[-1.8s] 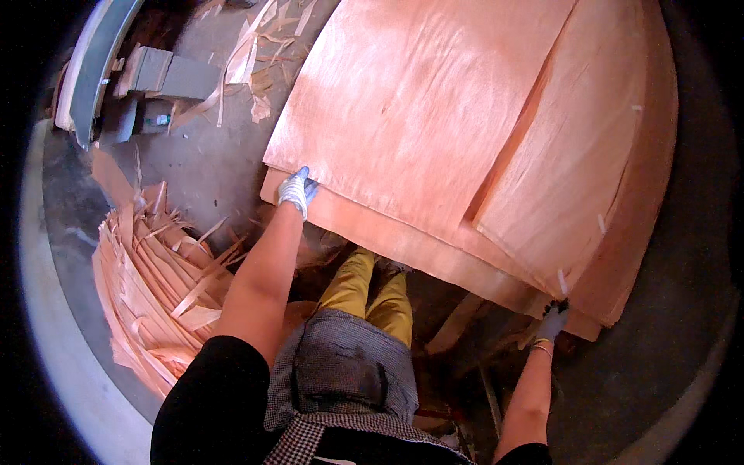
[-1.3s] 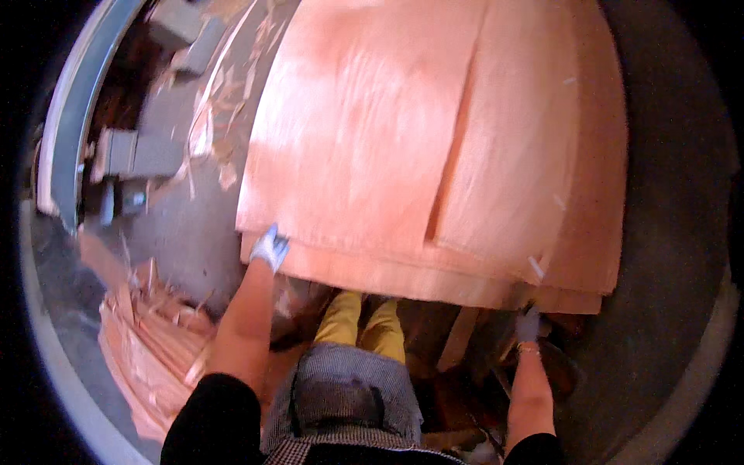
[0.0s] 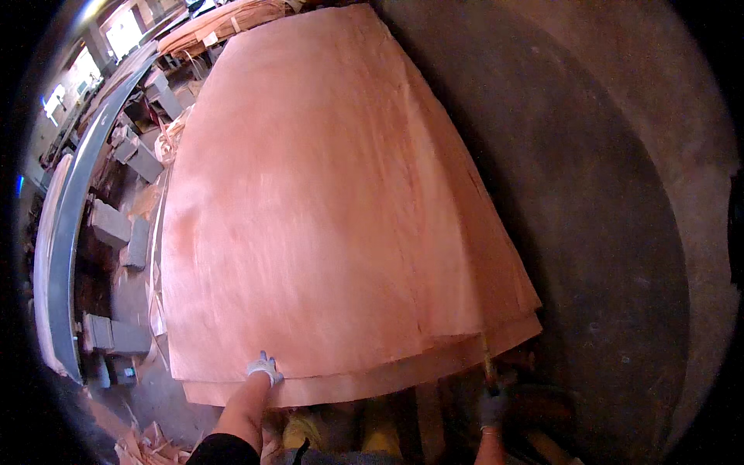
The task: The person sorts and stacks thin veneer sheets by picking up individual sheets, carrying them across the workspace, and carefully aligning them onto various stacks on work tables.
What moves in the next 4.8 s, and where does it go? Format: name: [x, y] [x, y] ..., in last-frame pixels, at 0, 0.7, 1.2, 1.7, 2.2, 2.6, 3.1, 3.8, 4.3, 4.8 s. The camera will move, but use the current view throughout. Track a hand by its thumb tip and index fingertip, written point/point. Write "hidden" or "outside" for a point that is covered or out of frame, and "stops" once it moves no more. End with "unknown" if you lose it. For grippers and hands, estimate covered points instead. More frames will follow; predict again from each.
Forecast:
smooth veneer sheet with tape patches: [320, 198] [174, 117] stops
long bamboo pole: [486, 349] [370, 116] [175, 286] [47, 291] hidden hidden hidden hidden hidden hidden
small black scissors: hidden hidden [210, 400] [87, 381] [84, 395] hidden hidden hidden hidden hidden
left hand: [282, 376]/[271, 359] [293, 447]/[291, 440] [220, 451]/[224, 445] [116, 443]/[119, 438] unknown
right hand: [485, 385]/[496, 378] [490, 373]/[492, 373] [187, 368]/[193, 375] [79, 371]/[83, 371] [72, 379]/[75, 379] unknown

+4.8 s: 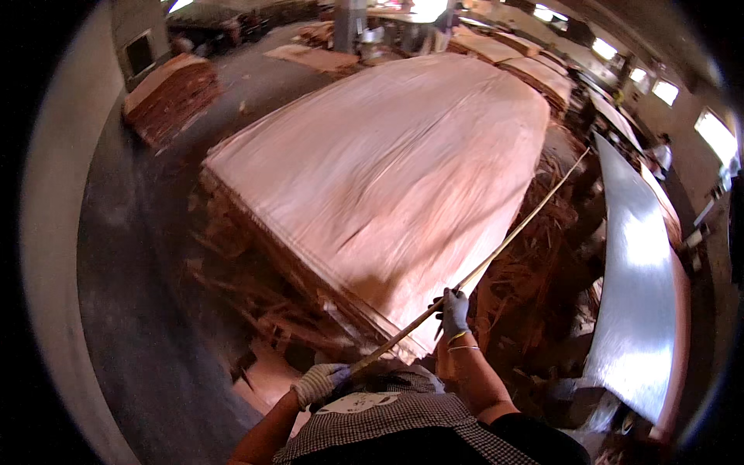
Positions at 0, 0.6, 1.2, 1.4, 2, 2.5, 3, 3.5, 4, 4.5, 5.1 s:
long bamboo pole: [502, 246] [460, 203] [398, 217] [403, 209] [403, 209] [342, 289] [398, 161] [344, 197] [372, 189] hidden hidden
wrinkled split veneer sheet: [395, 174] [395, 174] [395, 174] [408, 195] [439, 204] [390, 155] [360, 136] [306, 148] [297, 136] [365, 152] [437, 218]
small black scissors: [439, 316] [399, 276] [413, 367] [421, 363] [393, 319] [359, 310] [327, 301] [296, 291] [325, 302] [393, 406] hidden
left hand: [347, 372]/[350, 371] [302, 328]/[307, 327] [326, 314]/[329, 321] [340, 287]/[343, 276] [398, 236]/[402, 240] [302, 192]/[309, 200] [285, 241]/[282, 261] [265, 280]/[266, 288] [223, 176]/[237, 177] [240, 206]/[245, 214] [349, 377]/[355, 366]
right hand: [447, 287]/[445, 291] [405, 254]/[404, 257] [440, 355]/[433, 354] [441, 351]/[439, 352] [379, 320]/[386, 311] [323, 306]/[330, 297] [313, 299]/[312, 303] [321, 258]/[318, 265] [349, 276]/[347, 280] [413, 377]/[412, 378] [467, 425]/[473, 421]

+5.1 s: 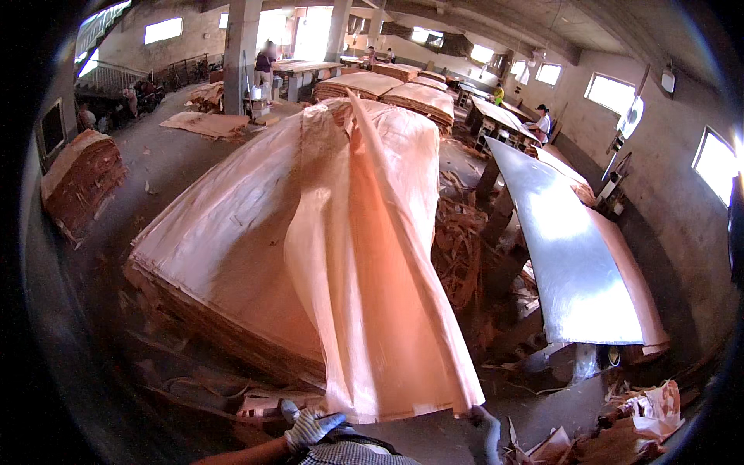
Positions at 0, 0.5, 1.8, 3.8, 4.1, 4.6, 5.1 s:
long bamboo pole: hidden hidden [398, 404] hidden hidden hidden [634, 348]
wrinkled split veneer sheet: [366, 262] [350, 250] [343, 254] [638, 292] [648, 303] [635, 294] [623, 270]
left hand: [343, 419]/[343, 409] [361, 405]/[354, 411] [336, 362]/[340, 358] [645, 389]/[643, 391] [640, 414]/[638, 416] [618, 385]/[613, 385] [635, 319]/[631, 312]
right hand: [463, 418]/[466, 414] [403, 415]/[406, 410] [395, 424]/[392, 413] [658, 402]/[659, 398] [656, 418]/[655, 417] [636, 391]/[637, 393] [622, 366]/[621, 362]

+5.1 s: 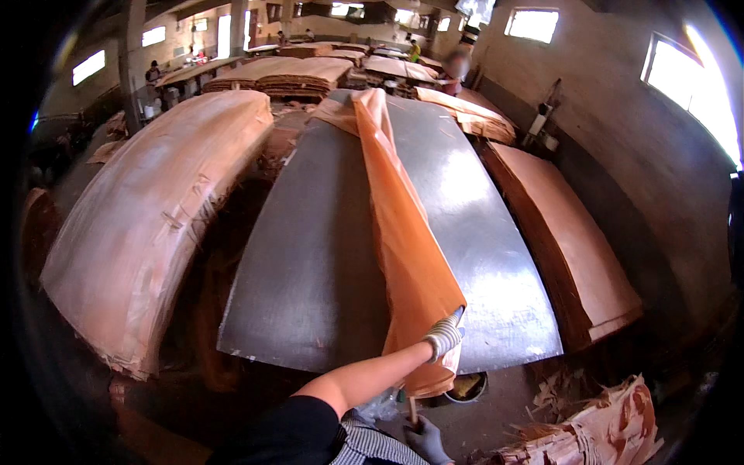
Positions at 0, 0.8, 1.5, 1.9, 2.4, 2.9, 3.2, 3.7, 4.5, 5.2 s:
long bamboo pole: [413, 409] [489, 398] [510, 383] [510, 313] [515, 380] [513, 343] [512, 364] stops
wrinkled split veneer sheet: [401, 221] [402, 239] [426, 237] [426, 234] [417, 243] [409, 233] [410, 297] stops
small black scissors: hidden [488, 433] [508, 400] [513, 383] [510, 372] [507, 360] [489, 388] [455, 431] [392, 443] [448, 435]
white tape strip: hidden hidden hidden hidden hidden hidden hidden hidden [373, 434] [430, 428]
left hand: [462, 328]/[458, 309] [387, 371]/[382, 352] [376, 363]/[364, 354] [321, 333]/[318, 325] [317, 358]/[315, 341] [308, 332]/[304, 314] [298, 348]/[286, 334] [355, 429]/[350, 431] outside/[394, 464] [397, 417]/[405, 416]
right hand: [409, 425]/[413, 416] [482, 409]/[478, 404] [505, 392]/[505, 389] [514, 365]/[513, 366] [512, 377]/[511, 380] [509, 343]/[506, 345] [523, 363]/[525, 358] [455, 431]/[451, 425] [390, 445]/[388, 449] [440, 435]/[439, 435]

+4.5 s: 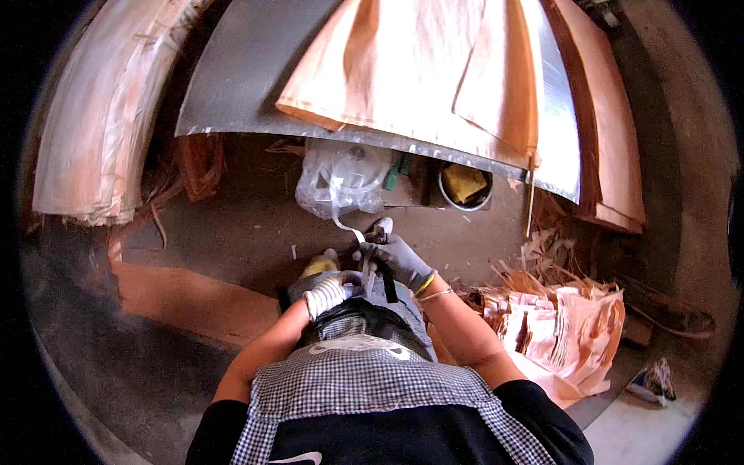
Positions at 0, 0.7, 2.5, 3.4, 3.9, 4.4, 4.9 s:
small black scissors: [370, 246] [438, 252] [491, 291] [248, 162] [152, 51] [167, 2] outside
white tape strip: [349, 229] [419, 235] [529, 278] [202, 207] [149, 54] [145, 23] outside
left hand: [366, 287]/[368, 279] [382, 210]/[393, 209] [432, 247]/[444, 222] [182, 252]/[181, 251] [120, 227]/[122, 230] [123, 86]/[127, 85] [179, 8]/[184, 8]
right hand: [366, 249]/[363, 254] [429, 250]/[428, 248] [492, 293]/[494, 292] [247, 121]/[245, 125] [159, 25]/[161, 22] outside outside

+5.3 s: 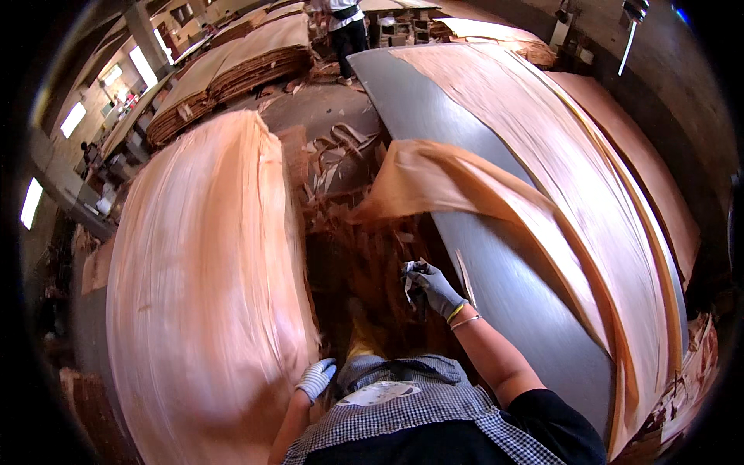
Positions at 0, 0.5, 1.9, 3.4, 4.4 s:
wrinkled split veneer sheet: [570, 186] [570, 186] [474, 84] [449, 92] [448, 98]
small black scissors: [412, 286] [400, 193] [407, 148] [415, 182] [412, 203]
white tape strip: [408, 291] hidden [398, 143] [398, 180] [397, 201]
left hand: [335, 368]/[333, 360] [335, 228]/[340, 230] [373, 66]/[377, 69] [392, 76]/[396, 69] [366, 78]/[368, 77]
right hand: [408, 274]/[407, 271] [405, 181]/[404, 181] [417, 143]/[418, 144] [424, 178]/[423, 182] [424, 198]/[423, 202]

